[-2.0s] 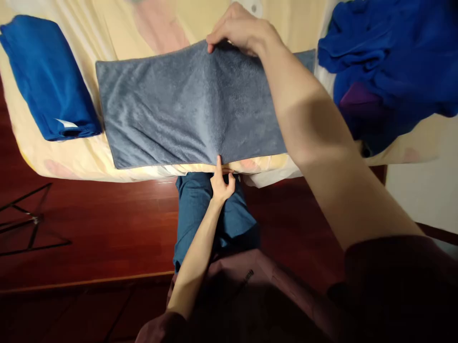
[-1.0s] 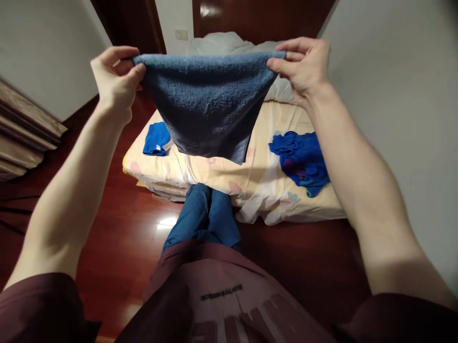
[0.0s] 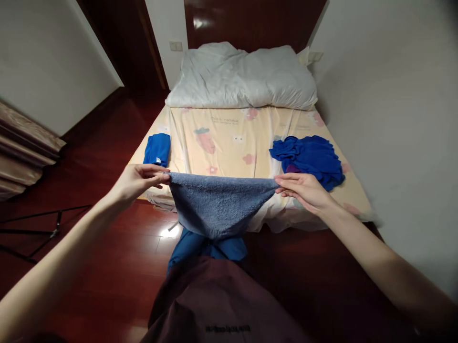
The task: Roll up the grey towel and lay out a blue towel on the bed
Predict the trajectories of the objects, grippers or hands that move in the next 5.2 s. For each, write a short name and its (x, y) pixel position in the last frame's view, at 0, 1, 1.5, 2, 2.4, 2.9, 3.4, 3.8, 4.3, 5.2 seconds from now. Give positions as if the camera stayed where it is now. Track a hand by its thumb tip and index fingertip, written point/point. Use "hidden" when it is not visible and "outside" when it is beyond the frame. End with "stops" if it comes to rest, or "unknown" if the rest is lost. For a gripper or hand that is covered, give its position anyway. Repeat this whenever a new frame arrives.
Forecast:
grey towel: (222, 203) (218, 170) (217, 172) (218, 174) (219, 173) (220, 175) (219, 173) (219, 173) (220, 168) (220, 168)
left hand: (172, 179)/(169, 175) (194, 191)/(192, 189) (191, 191)/(188, 192) (194, 192)/(190, 196) (200, 171)/(195, 174) (199, 154)/(197, 155) (198, 152)/(196, 151) (203, 149)/(201, 150) (202, 146)/(199, 146) (209, 155)/(204, 149)
right hand: (273, 182)/(274, 180) (239, 188)/(241, 188) (243, 192)/(246, 192) (242, 194)/(244, 195) (237, 173)/(241, 177) (237, 151)/(238, 155) (238, 151)/(239, 152) (237, 153)/(240, 149) (241, 149)/(242, 146) (230, 151)/(234, 149)

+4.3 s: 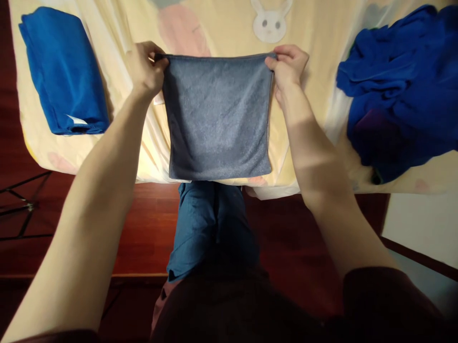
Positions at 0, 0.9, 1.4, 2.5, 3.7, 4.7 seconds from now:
grey towel: (218, 118) (219, 119) (218, 123) (221, 120) (221, 131) (219, 122)
left hand: (170, 61)/(165, 59) (194, 90)/(179, 67) (198, 138)/(193, 118) (197, 93)/(183, 83) (180, 183)/(187, 168) (176, 165)/(179, 160)
right hand: (265, 65)/(271, 53) (241, 75)/(250, 64) (227, 133)/(229, 111) (247, 172)/(245, 151) (264, 174)/(257, 162) (269, 162)/(264, 154)

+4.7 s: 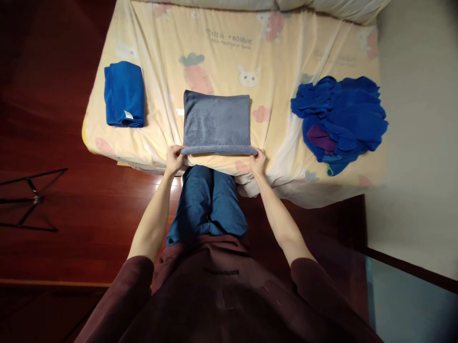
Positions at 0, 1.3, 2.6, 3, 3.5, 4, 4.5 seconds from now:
left hand: (186, 151)/(188, 149) (183, 145)/(180, 149) (184, 144)/(179, 142) (185, 148)/(187, 148) (193, 155)/(191, 144) (188, 147)/(189, 144) (182, 143)/(182, 148)
right hand: (252, 155)/(249, 150) (252, 147)/(252, 151) (254, 145)/(254, 152) (252, 151)/(248, 150) (246, 157)/(243, 147) (250, 156)/(246, 144) (252, 148)/(250, 148)

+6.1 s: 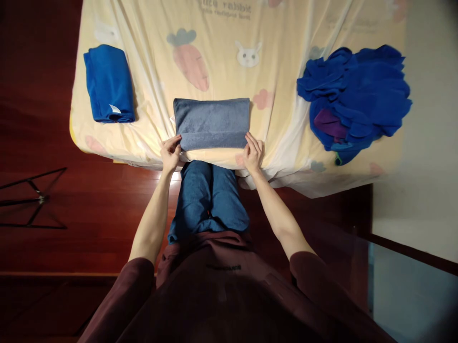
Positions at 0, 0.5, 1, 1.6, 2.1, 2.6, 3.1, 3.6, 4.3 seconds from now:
grey towel: (213, 124) (212, 124) (214, 136) (213, 137) (214, 137) (213, 138) (214, 138) (213, 138) (212, 142)
left hand: (181, 142)/(182, 138) (186, 145)/(183, 137) (178, 140)/(176, 143) (176, 139)/(172, 138) (176, 139)/(172, 139) (177, 139)/(170, 138) (179, 141)/(181, 144) (188, 149)/(182, 140) (176, 139)/(174, 140)
right hand: (249, 145)/(243, 136) (247, 148)/(244, 134) (251, 140)/(249, 142) (251, 138)/(251, 138) (251, 139)/(251, 138) (250, 140)/(251, 139) (250, 144)/(243, 141) (245, 153)/(243, 142) (248, 139)/(247, 141)

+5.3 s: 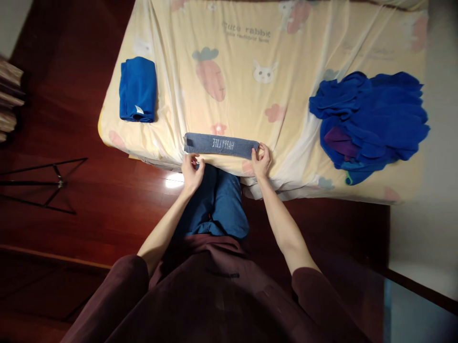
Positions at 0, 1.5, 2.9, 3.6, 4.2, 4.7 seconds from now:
grey towel: (222, 146) (191, 111) (126, 90) (133, 97) stops
blue towel: (383, 119) (383, 119) (383, 119) (383, 119) (383, 119) (372, 121)
left hand: (202, 157)/(199, 156) (161, 98)/(156, 100) (70, 82)/(34, 62) (212, 214)/(214, 215) (207, 202)/(209, 193) (207, 202)/(208, 194)
right hand: (254, 149)/(259, 143) (211, 149)/(212, 143) (150, 143)/(153, 126) (211, 195)/(205, 195) (308, 172)/(306, 165) (353, 152)/(356, 142)

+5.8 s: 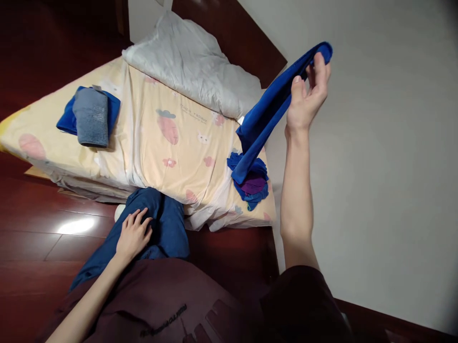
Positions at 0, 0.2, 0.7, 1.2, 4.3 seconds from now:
blue towel: (273, 103) (241, 109) (157, 199) (162, 199) outside
left hand: (151, 226)/(153, 220) (149, 225)/(153, 221) (87, 248)/(80, 236) (90, 266)/(103, 258) unknown
right hand: (297, 76)/(314, 54) (265, 58)/(267, 49) (63, 250)/(74, 242) (107, 259)/(101, 260) (195, 211)/(193, 210)

